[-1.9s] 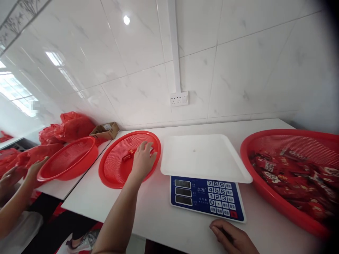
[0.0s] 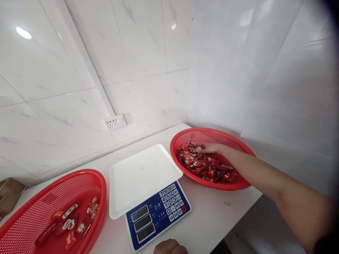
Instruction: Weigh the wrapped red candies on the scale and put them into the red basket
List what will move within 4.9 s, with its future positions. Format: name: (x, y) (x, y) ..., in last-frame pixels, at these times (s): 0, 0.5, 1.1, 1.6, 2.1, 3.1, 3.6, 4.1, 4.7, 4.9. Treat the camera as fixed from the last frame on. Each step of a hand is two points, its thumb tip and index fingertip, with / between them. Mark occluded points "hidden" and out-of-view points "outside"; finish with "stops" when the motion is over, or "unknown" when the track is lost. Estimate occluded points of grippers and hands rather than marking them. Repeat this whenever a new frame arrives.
red candy with white rectangular label: hidden hidden (184, 163) (150, 198) (134, 203) (125, 193) (132, 194) stops
red candy with round white logo: hidden hidden hidden hidden (154, 183) (143, 173) stops
dark red candy with white lettering: hidden hidden hidden (158, 208) (146, 208) (150, 189) stops
small orange-red candy: hidden hidden hidden hidden (137, 194) (141, 185) stops

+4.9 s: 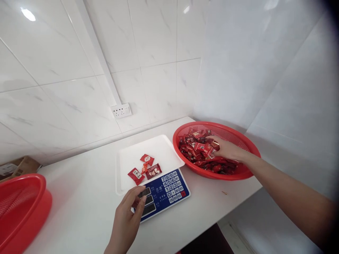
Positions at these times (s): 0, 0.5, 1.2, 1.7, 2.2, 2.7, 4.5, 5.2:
red packet with white picture: hidden (214, 134) (146, 161) stops
dark red and gold candy: hidden (225, 131) (162, 150) (189, 154) (212, 158) hidden hidden hidden
left hand: (146, 196)/(145, 189) (144, 202)/(147, 194) (132, 217)/(136, 208) (165, 249)/(168, 248) (166, 243)/(170, 241) (166, 237)/(169, 235) unknown

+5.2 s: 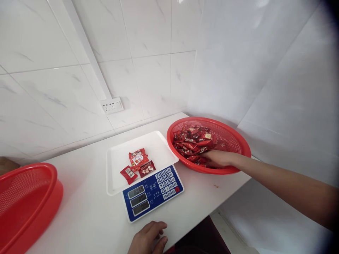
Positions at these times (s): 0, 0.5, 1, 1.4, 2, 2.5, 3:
orange-red candy with gold lettering: hidden (186, 152) (154, 161) stops
red plastic basket: (25, 206) (25, 206) (25, 206) outside (21, 212) (42, 202) (42, 202)
left hand: (162, 239)/(167, 229) (162, 242)/(167, 230) (94, 227)/(96, 218) (50, 221)/(30, 216) (83, 210)/(76, 199) (110, 195)/(110, 184) (128, 178)/(129, 169)

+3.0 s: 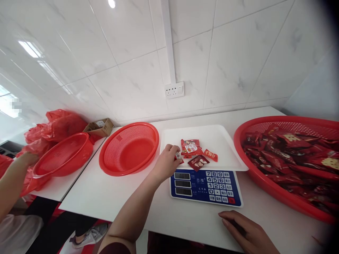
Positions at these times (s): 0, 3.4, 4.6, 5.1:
orange-red candy with gold lettering: (211, 155) (169, 122) hidden hidden
left hand: (178, 158)/(180, 152) (172, 123)/(168, 125) (158, 146)/(165, 142) (174, 158)/(180, 154)

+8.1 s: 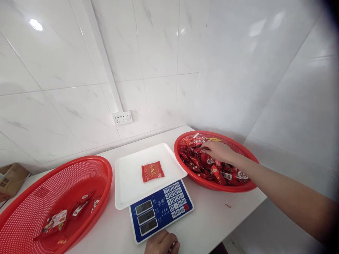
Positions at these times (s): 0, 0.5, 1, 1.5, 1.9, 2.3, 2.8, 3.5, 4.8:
dark red candy with white patch: hidden hidden (195, 145) (163, 169) (159, 177) stops
dark red candy with white lettering: hidden hidden hidden (155, 159) (152, 169) (147, 163) (150, 187) stops
right hand: (205, 149)/(202, 151) (193, 154)/(194, 157) (194, 142)/(196, 146) (159, 162)/(156, 163) (156, 167)/(154, 172) (153, 164)/(145, 162) (185, 160)/(178, 153) (209, 159)/(204, 160) (204, 146)/(203, 141)

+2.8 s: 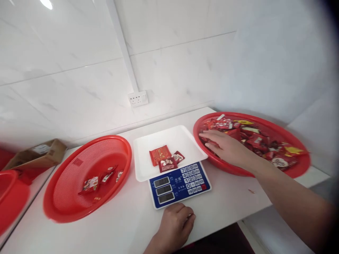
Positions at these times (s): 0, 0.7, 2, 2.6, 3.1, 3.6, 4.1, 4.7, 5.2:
slim red wrapped candy: hidden hidden (237, 124) (171, 130) (201, 181) (195, 223) (183, 214) (157, 172) (158, 168)
left hand: (192, 215)/(194, 219) (193, 213)/(195, 218) (191, 215)/(195, 217) (191, 214)/(193, 216) (198, 221)/(196, 217) (196, 226)/(196, 224) (186, 214)/(185, 211) (161, 172)/(158, 171) (155, 173)/(158, 172)
right hand: (207, 142)/(199, 135) (235, 143)/(228, 143) (232, 127)/(231, 122) (168, 131)/(166, 129) (199, 184)/(195, 178) (193, 226)/(199, 229) (196, 214)/(190, 217) (198, 218)/(192, 220) (198, 214)/(192, 215)

